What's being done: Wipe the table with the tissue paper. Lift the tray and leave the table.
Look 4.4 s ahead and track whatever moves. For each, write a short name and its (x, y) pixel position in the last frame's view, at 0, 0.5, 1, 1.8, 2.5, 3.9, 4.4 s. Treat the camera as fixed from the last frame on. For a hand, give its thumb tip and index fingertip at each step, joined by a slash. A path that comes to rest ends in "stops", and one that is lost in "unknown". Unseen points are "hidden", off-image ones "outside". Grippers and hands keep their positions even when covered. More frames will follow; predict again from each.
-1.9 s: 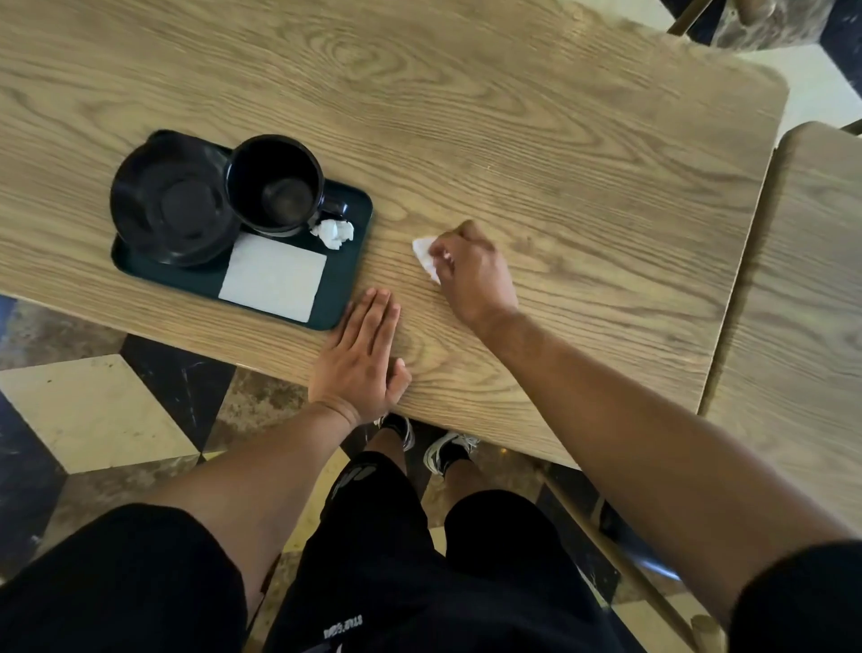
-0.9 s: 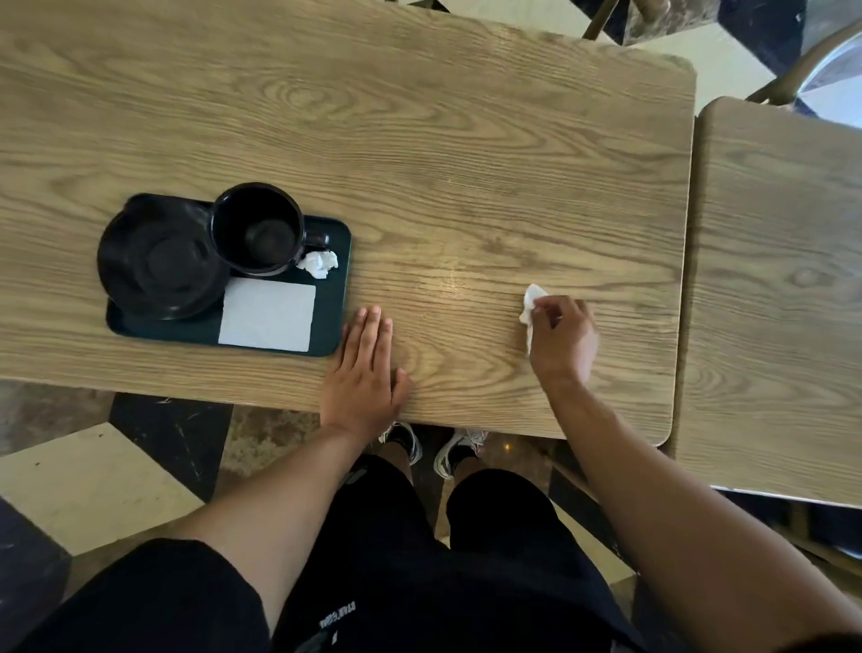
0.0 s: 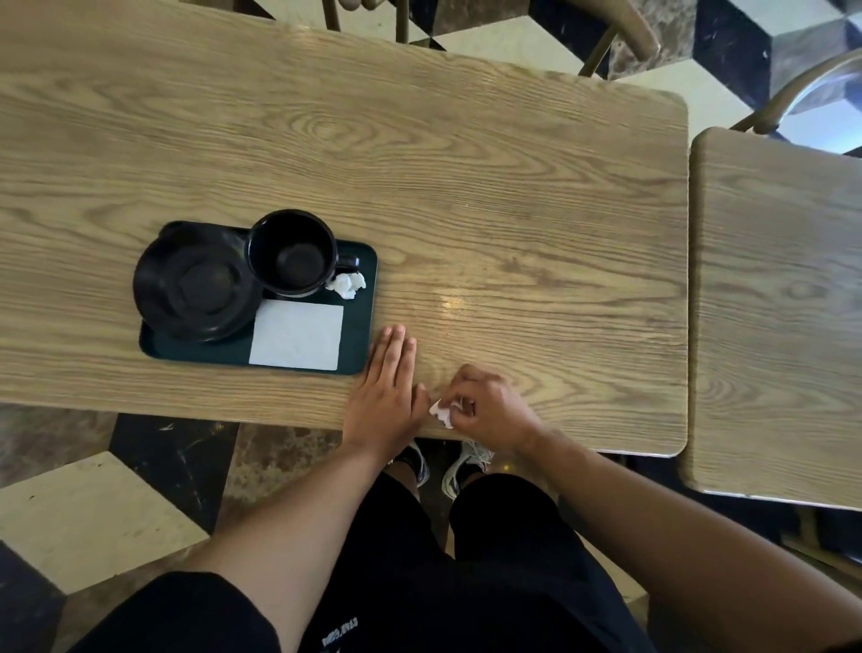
crumpled white tissue: (443, 412) (442, 340) (477, 367) (430, 364) (383, 262) (357, 261) (357, 261)
left hand: (418, 382)/(401, 339) (420, 381)/(403, 337) (411, 394)/(396, 357) (346, 427)/(360, 393) (334, 432)/(339, 392) (281, 439)/(276, 428) (201, 402)/(192, 417)
right hand: (455, 389)/(445, 388) (440, 347)/(447, 347) (472, 357)/(474, 352) (433, 353)/(410, 346) (380, 260)/(400, 252) (380, 393)/(391, 400) (379, 390)/(391, 393)

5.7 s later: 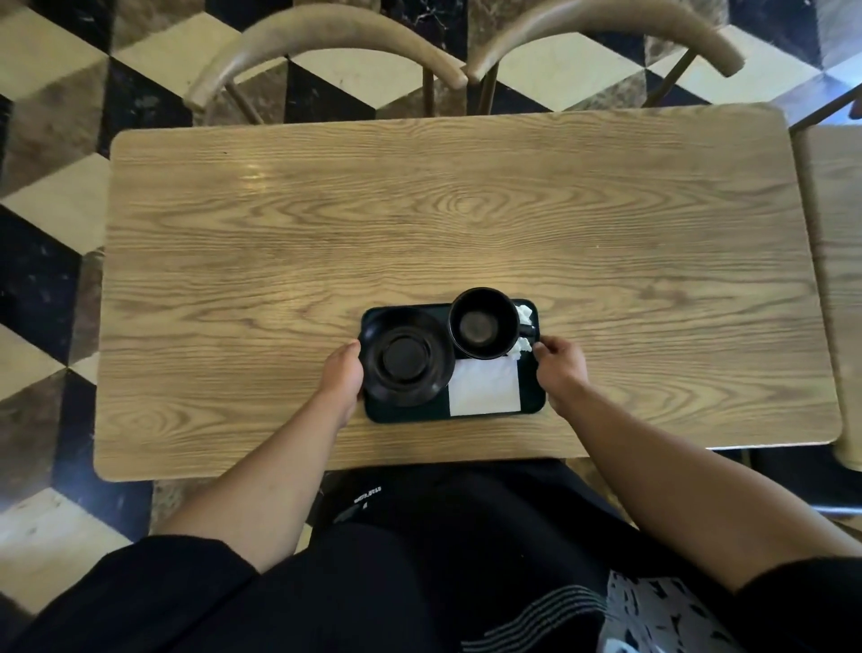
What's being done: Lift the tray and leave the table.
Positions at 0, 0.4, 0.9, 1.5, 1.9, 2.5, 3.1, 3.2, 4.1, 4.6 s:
crumpled white tissue: (525, 316) (521, 320) (492, 343) (410, 406) (338, 427) (174, 420) (72, 350) (47, 337) (18, 91) outside
dark green tray with dishes: (451, 361) (445, 365) (415, 394) (353, 484) (274, 504) (95, 491) outside outside outside outside
left hand: (353, 342)/(361, 349) (350, 340)/(360, 345) (317, 379)/(331, 378) (250, 501)/(273, 493) (172, 515)/(198, 505) outside outside outside outside outside
right hand: (537, 347)/(525, 344) (534, 352)/(522, 352) (508, 375)/(498, 371) (434, 424)/(422, 424) (367, 447)/(361, 441) (227, 431)/(217, 427) (123, 378)/(100, 379) (102, 369)/(74, 371) (53, 123)/(51, 122) outside

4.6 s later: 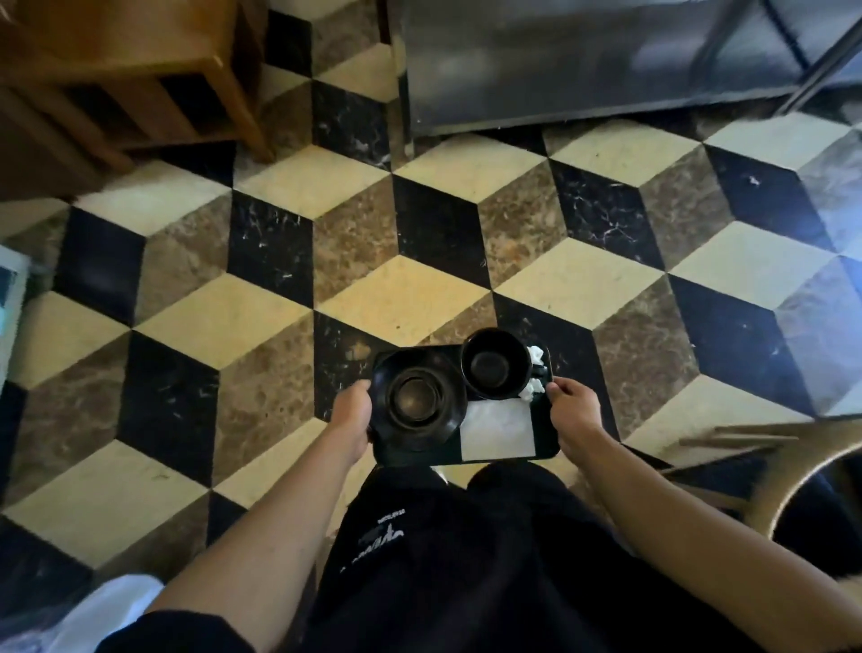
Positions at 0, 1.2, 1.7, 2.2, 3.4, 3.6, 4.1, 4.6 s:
crumpled white tissue: (536, 355) (379, 5) outside outside outside outside outside outside
dark green tray with dishes: (463, 404) (330, 51) outside outside outside outside outside outside
left hand: (367, 382)/(387, 386) (259, 43)/(274, 47) outside outside outside outside outside outside
right hand: (552, 387)/(538, 384) (396, 34)/(383, 26) outside outside outside outside outside outside

